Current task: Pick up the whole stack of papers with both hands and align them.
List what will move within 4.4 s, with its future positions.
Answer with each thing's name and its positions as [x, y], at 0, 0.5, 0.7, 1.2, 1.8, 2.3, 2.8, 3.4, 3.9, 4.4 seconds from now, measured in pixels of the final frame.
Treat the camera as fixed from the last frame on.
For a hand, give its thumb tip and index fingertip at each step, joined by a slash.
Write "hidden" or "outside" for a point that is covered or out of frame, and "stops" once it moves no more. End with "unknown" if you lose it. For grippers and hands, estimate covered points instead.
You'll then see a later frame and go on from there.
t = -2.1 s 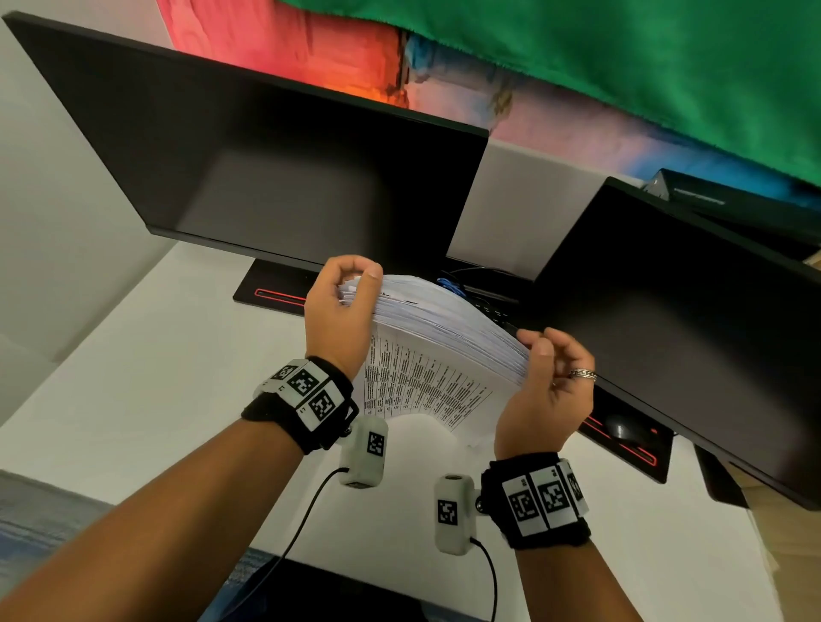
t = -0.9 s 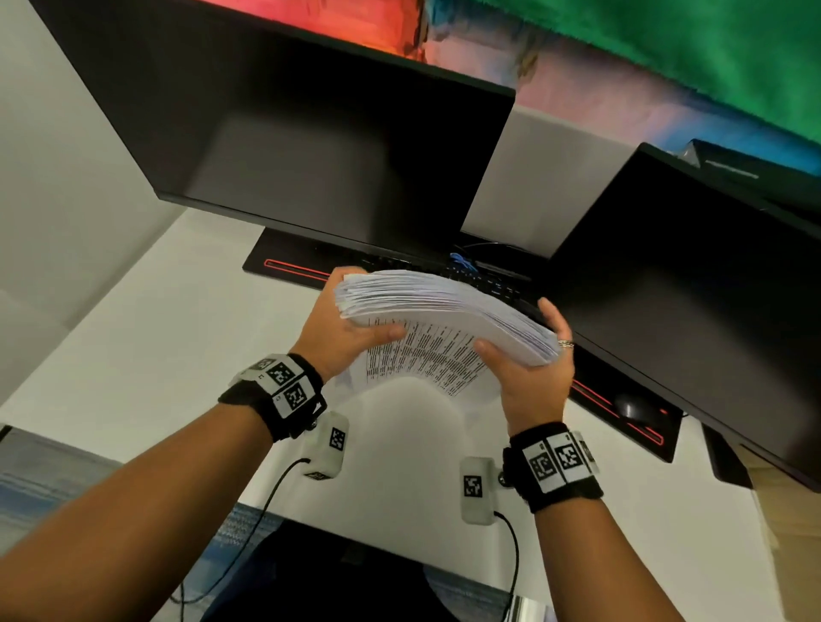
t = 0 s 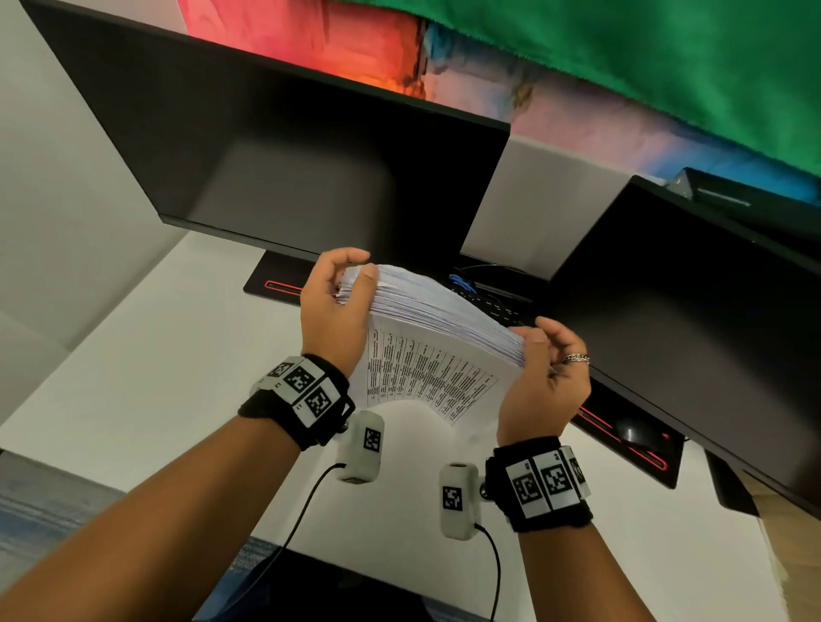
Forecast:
stack of printed papers: [434, 349] [435, 351] [435, 349] [435, 352] [413, 282] [467, 266] [457, 326] [452, 340] [443, 354] [442, 355]
left hand: [369, 267]/[367, 258] [366, 268]/[377, 265] [377, 259]/[371, 248] [388, 269]/[373, 241] [325, 271]/[325, 258] [338, 300]/[331, 274] [380, 328]/[372, 309] [388, 326]/[371, 292] [388, 290]/[390, 281] [375, 282]/[375, 281]
right hand: [531, 332]/[538, 323] [486, 349]/[534, 327] [471, 368]/[528, 332] [476, 356]/[493, 347] [471, 350]/[564, 339] [512, 322]/[515, 312] [497, 367]/[519, 350] [506, 358]/[523, 346] [511, 352]/[531, 337] [492, 369]/[519, 347]

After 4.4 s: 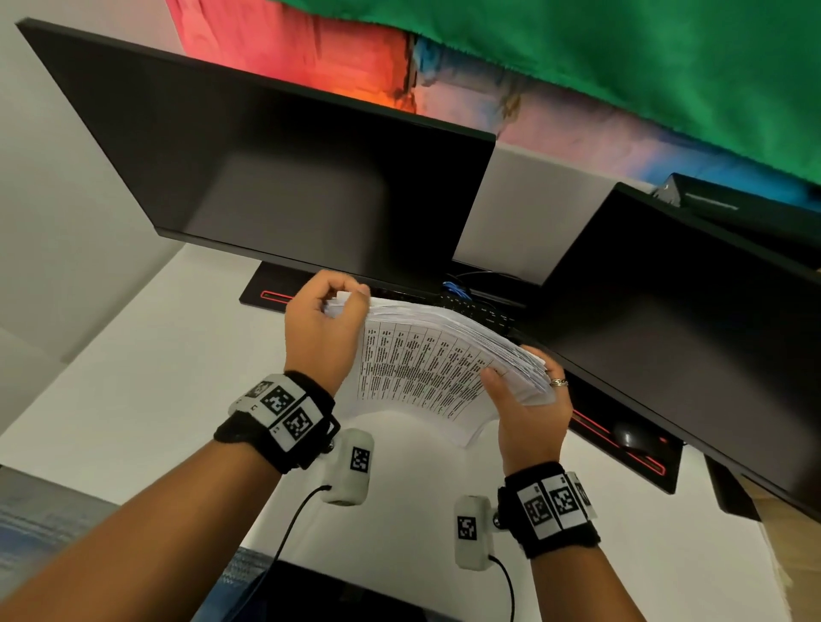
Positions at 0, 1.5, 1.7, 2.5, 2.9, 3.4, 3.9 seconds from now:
left hand: [366, 291]/[365, 290] [391, 349]/[382, 324] [374, 342]/[366, 320] [381, 320]/[354, 293] [391, 314]/[374, 287] [376, 301]/[381, 306] [370, 298]/[376, 296]
right hand: [484, 376]/[511, 354] [534, 347]/[555, 341] [494, 387]/[544, 344] [481, 387]/[521, 351] [507, 361]/[525, 348] [510, 358]/[523, 354] [494, 362]/[521, 350]

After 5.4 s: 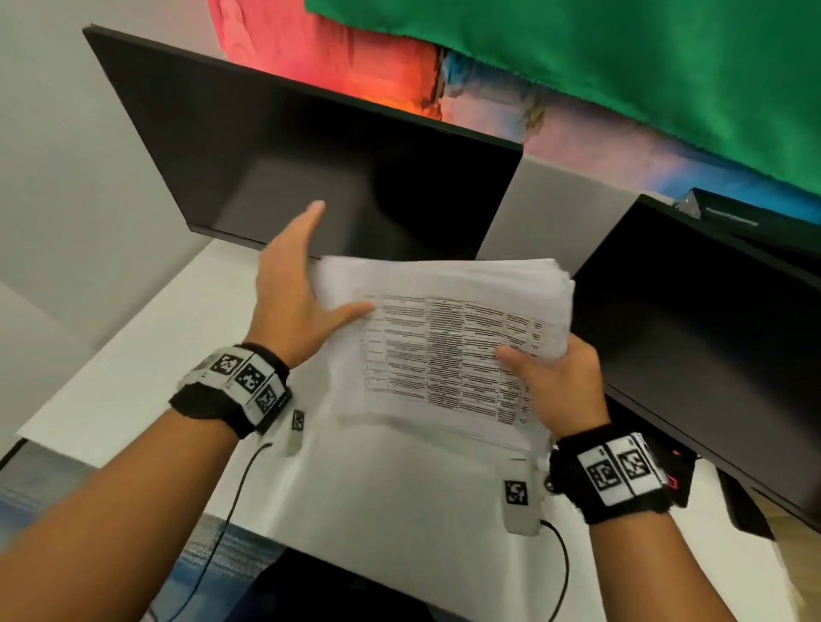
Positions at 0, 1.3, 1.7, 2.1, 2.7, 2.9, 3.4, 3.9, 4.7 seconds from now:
stack of printed papers: [443, 346] [453, 387] [421, 441] [455, 372] [461, 395] stops
left hand: [371, 305]/[323, 209] [386, 358]/[380, 342] [363, 415]/[344, 399] [378, 371]/[358, 337] [381, 350]/[367, 335] [380, 348]/[368, 331] [372, 336]/[370, 324] [383, 331]/[372, 321] [386, 328]/[376, 321]
right hand: [499, 351]/[507, 328] [506, 403]/[526, 393] [475, 451]/[481, 437] [506, 416]/[521, 396] [537, 397]/[567, 378] [541, 396]/[567, 378] [543, 393]/[573, 375] [544, 394]/[568, 373] [545, 388]/[566, 374]

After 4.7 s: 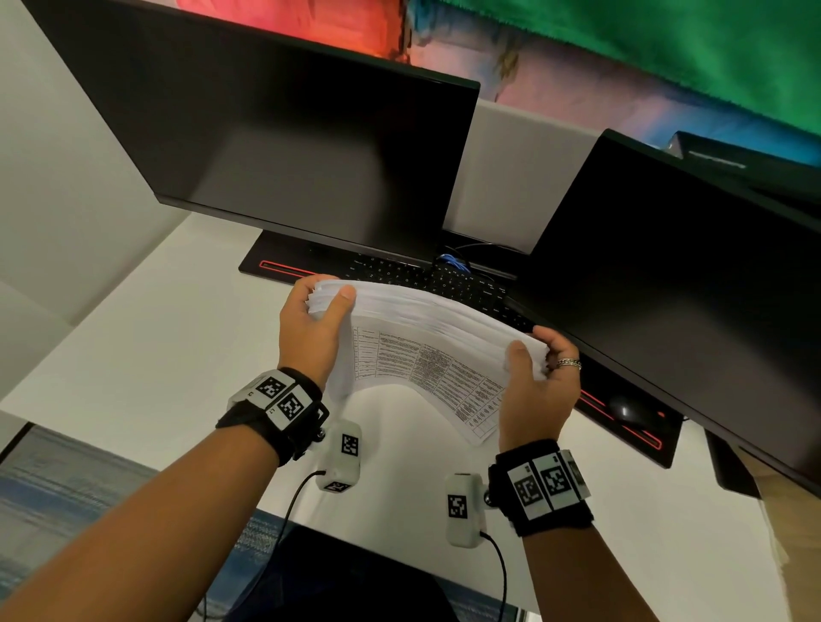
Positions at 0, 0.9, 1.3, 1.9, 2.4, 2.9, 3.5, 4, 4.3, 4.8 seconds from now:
stack of printed papers: [423, 350] [423, 348] [424, 349] [428, 357] [429, 358] [432, 342] [434, 370] [440, 359] [439, 364] [445, 370]
left hand: [347, 288]/[338, 281] [341, 281]/[338, 279] [334, 286]/[347, 281] [343, 282]/[352, 276] [352, 284]/[352, 281] [366, 322]/[348, 303] [368, 357]/[352, 327] [375, 363]/[361, 344] [365, 355]/[351, 340] [371, 338]/[377, 323]
right hand: [512, 344]/[532, 328] [542, 343]/[541, 330] [528, 336]/[526, 334] [528, 337]/[534, 335] [532, 343]/[544, 333] [503, 362]/[532, 352] [486, 387]/[514, 360] [486, 395]/[512, 382] [504, 390]/[533, 375] [522, 375]/[516, 376]

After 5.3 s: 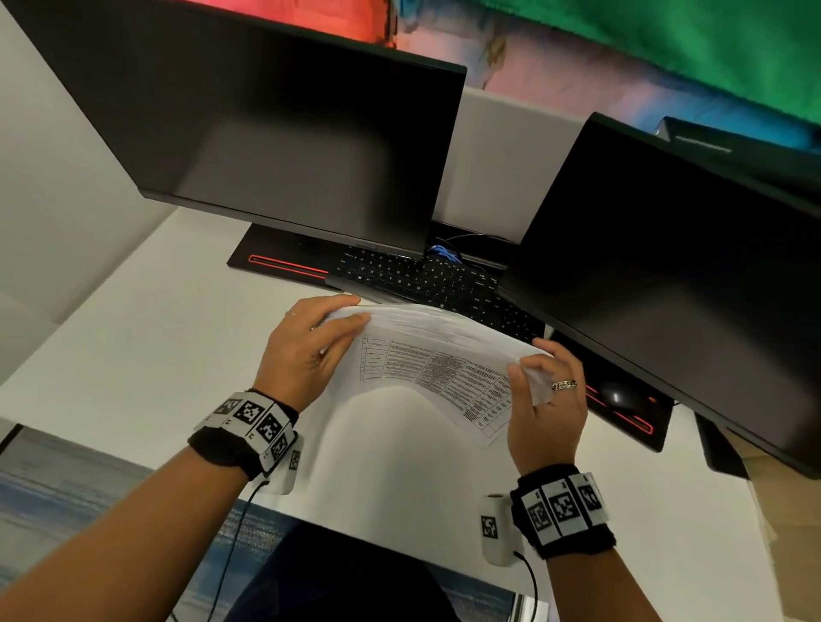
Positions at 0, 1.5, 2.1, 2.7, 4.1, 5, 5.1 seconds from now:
left hand: [356, 329]/[363, 314] [369, 316]/[373, 300] [346, 285]/[353, 278] [364, 325]/[341, 285] [345, 288]/[349, 281] [371, 348]/[347, 293] [375, 346]/[352, 296]
right hand: [514, 363]/[519, 364] [538, 353]/[558, 351] [538, 342]/[544, 332] [505, 367]/[563, 338] [536, 347]/[537, 345] [488, 387]/[539, 335] [485, 383]/[532, 337]

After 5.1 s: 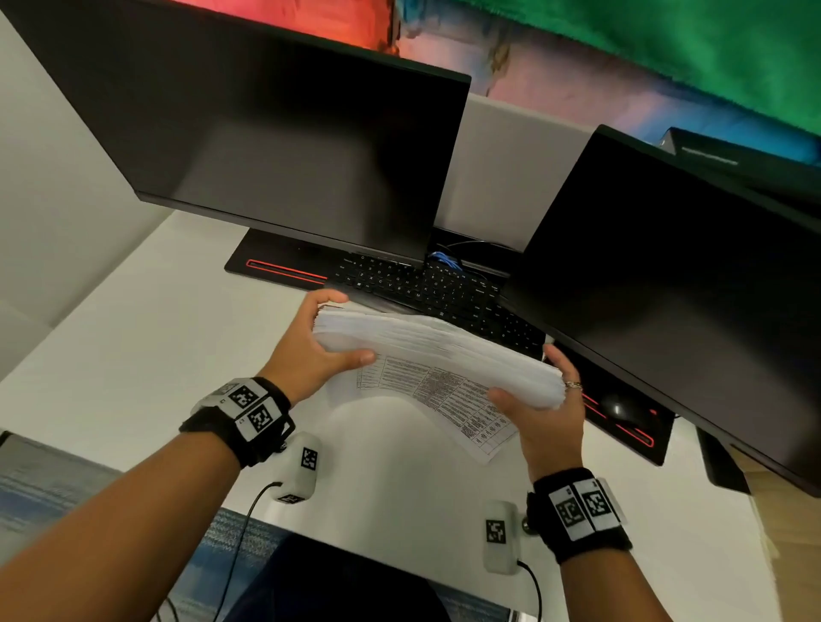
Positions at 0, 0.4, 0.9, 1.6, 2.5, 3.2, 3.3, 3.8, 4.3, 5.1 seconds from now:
stack of printed papers: [434, 369] [432, 388] [436, 383] [432, 381] [442, 331] [428, 349] [426, 364] [433, 363] stops
left hand: [374, 358]/[351, 305] [367, 363]/[350, 330] [340, 317]/[346, 313] [331, 310]/[345, 299] [393, 312]/[392, 292] [369, 335]/[363, 309] [373, 344]/[363, 316] [350, 285]/[367, 278] [363, 288]/[371, 275] [382, 293]/[373, 288]
right hand: [485, 396]/[534, 350] [502, 398]/[535, 371] [552, 367]/[548, 356] [556, 367]/[558, 347] [493, 354]/[600, 309] [470, 371]/[490, 351] [470, 380]/[492, 359] [525, 345]/[530, 330] [530, 345]/[536, 324] [532, 336]/[547, 315]

